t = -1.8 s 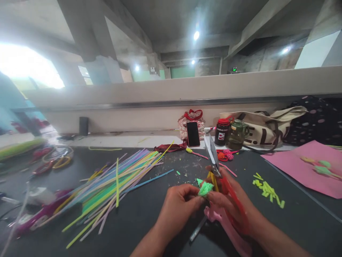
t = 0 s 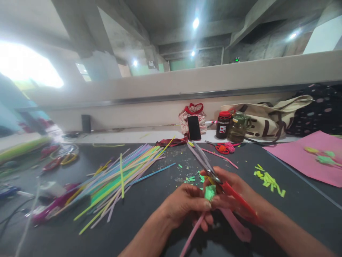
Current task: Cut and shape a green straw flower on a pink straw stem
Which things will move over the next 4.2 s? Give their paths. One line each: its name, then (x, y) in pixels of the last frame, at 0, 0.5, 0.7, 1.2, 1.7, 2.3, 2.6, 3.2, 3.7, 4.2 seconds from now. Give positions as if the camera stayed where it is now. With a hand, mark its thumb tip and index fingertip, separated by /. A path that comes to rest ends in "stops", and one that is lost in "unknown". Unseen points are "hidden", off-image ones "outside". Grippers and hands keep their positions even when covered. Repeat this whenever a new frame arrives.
green flower on pink stem: (209, 193) (185, 169) (185, 168) (200, 178) (208, 185) (208, 184) (205, 183) (208, 188) (209, 186) (199, 173)
large scissors with red and yellow handles: (214, 178) (214, 177) (209, 176) (218, 167) (220, 169) (218, 168) (223, 165) (220, 174) (221, 173) (223, 167)
left hand: (211, 204)/(214, 207) (190, 175)/(191, 181) (189, 174)/(193, 184) (205, 185)/(201, 189) (209, 192)/(209, 198) (207, 192)/(208, 197) (208, 190)/(206, 192) (208, 195)/(208, 204) (211, 192)/(210, 200) (198, 177)/(197, 189)
right hand: (210, 199)/(203, 175) (207, 190)/(204, 167) (204, 195)/(201, 172) (211, 188)/(210, 163) (212, 188)/(209, 166) (213, 186)/(208, 164) (217, 180)/(212, 161) (212, 197)/(207, 170) (212, 193)/(207, 168) (212, 184)/(211, 162)

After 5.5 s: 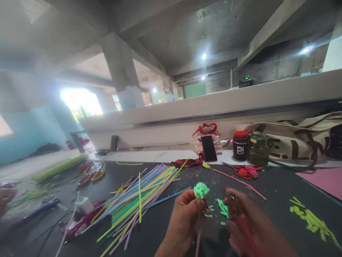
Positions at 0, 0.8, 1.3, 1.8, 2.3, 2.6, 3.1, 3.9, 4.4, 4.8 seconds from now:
green flower on pink stem: (201, 191) (202, 191) (204, 192) (203, 192) (223, 206) (229, 212) (231, 218) (204, 189) stops
large scissors with red and yellow handles: hidden (229, 209) (228, 209) (232, 211) (240, 191) (241, 198) (239, 200) (246, 191) (261, 198) (256, 200)
left hand: (206, 200)/(203, 198) (209, 200)/(207, 198) (212, 202)/(211, 201) (211, 202)/(210, 203) (222, 214)/(221, 213) (230, 221)/(229, 216) (232, 229)/(234, 242) (209, 200)/(204, 202) stops

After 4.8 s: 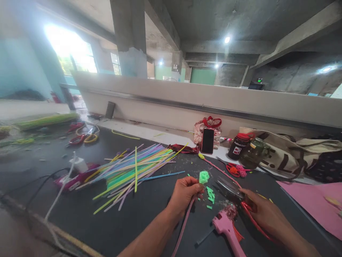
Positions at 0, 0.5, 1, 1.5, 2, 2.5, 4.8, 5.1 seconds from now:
green flower on pink stem: (204, 178) (207, 181) (210, 188) (212, 189) (209, 180) (208, 179) (215, 181) (217, 178)
large scissors with red and yellow handles: (239, 196) (238, 197) (220, 176) (220, 177) (233, 175) (232, 187) (239, 206) (239, 206)
left hand: (205, 186)/(200, 188) (201, 190)/(203, 190) (204, 195)/(205, 197) (206, 197)/(209, 200) (205, 188)/(205, 191) (206, 183)/(204, 191) (214, 191)/(214, 197) (213, 184)/(216, 194)
right hand: (246, 205)/(238, 191) (245, 205)/(237, 191) (212, 188)/(216, 173) (215, 186)/(217, 173) (226, 185)/(229, 172) (237, 196)/(230, 183) (227, 191)/(222, 175) (220, 192)/(211, 170)

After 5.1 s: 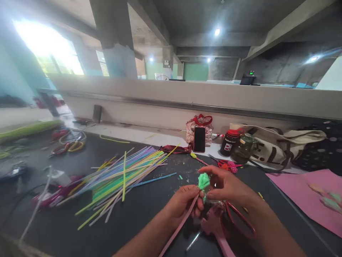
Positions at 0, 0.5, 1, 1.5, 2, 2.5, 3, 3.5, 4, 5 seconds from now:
green flower on pink stem: (204, 181) (201, 187) (190, 179) (198, 185) (200, 196) (199, 198) (199, 199) (198, 199) (199, 198) (197, 187)
left hand: (200, 188)/(203, 197) (197, 194)/(201, 203) (191, 186)/(191, 194) (196, 191)/(197, 206) (198, 199)/(199, 208) (198, 199)/(197, 208) (198, 199)/(198, 208) (197, 198)/(196, 207) (198, 198)/(195, 207) (192, 188)/(192, 200)
right hand: (206, 196)/(199, 173) (201, 197)/(196, 187) (196, 192)/(192, 176) (196, 194)/(191, 183) (202, 192)/(194, 186) (206, 195)/(197, 196) (206, 195)/(200, 199) (205, 194)/(201, 198) (205, 194)/(203, 198) (200, 202)/(190, 172)

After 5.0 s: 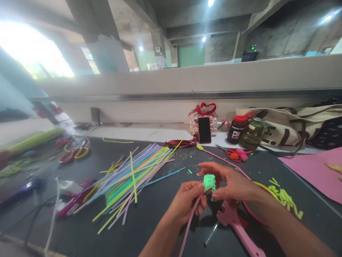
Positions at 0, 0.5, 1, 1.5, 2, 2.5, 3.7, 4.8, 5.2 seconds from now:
green flower on pink stem: (209, 183) (210, 182) (204, 177) (205, 181) (207, 185) (188, 169) (214, 156) (192, 178) (193, 179)
left hand: (205, 185)/(206, 196) (211, 191)/(207, 191) (203, 184)/(205, 190) (209, 191)/(210, 187) (210, 193)/(206, 192) (190, 175)/(192, 174) (183, 170)/(181, 167) (199, 184)/(198, 177) (199, 185)/(199, 180)
right hand: (215, 198)/(200, 168) (208, 189)/(202, 183) (210, 181)/(203, 166) (208, 187)/(206, 180) (208, 193)/(201, 184) (204, 174)/(200, 176) (212, 167)/(215, 172) (199, 186)/(202, 192) (200, 188)/(202, 194)

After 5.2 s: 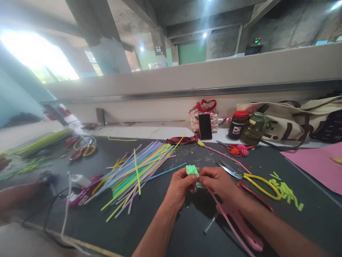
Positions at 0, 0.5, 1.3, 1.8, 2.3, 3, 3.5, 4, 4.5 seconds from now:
green flower on pink stem: (192, 171) (195, 167) (196, 169) (197, 169) (194, 168) (199, 169) (201, 170) stops
left hand: (198, 176)/(198, 173) (198, 176)/(202, 172) (200, 178)/(201, 179) (201, 176)/(200, 181) (197, 174)/(195, 175) (199, 176)/(197, 175) (199, 177)/(199, 177) stops
right hand: (199, 179)/(201, 185) (198, 177)/(201, 183) (202, 168)/(201, 167) (202, 170)/(203, 171) (200, 175)/(199, 168) (198, 182)/(196, 170) (205, 163)/(202, 165) stops

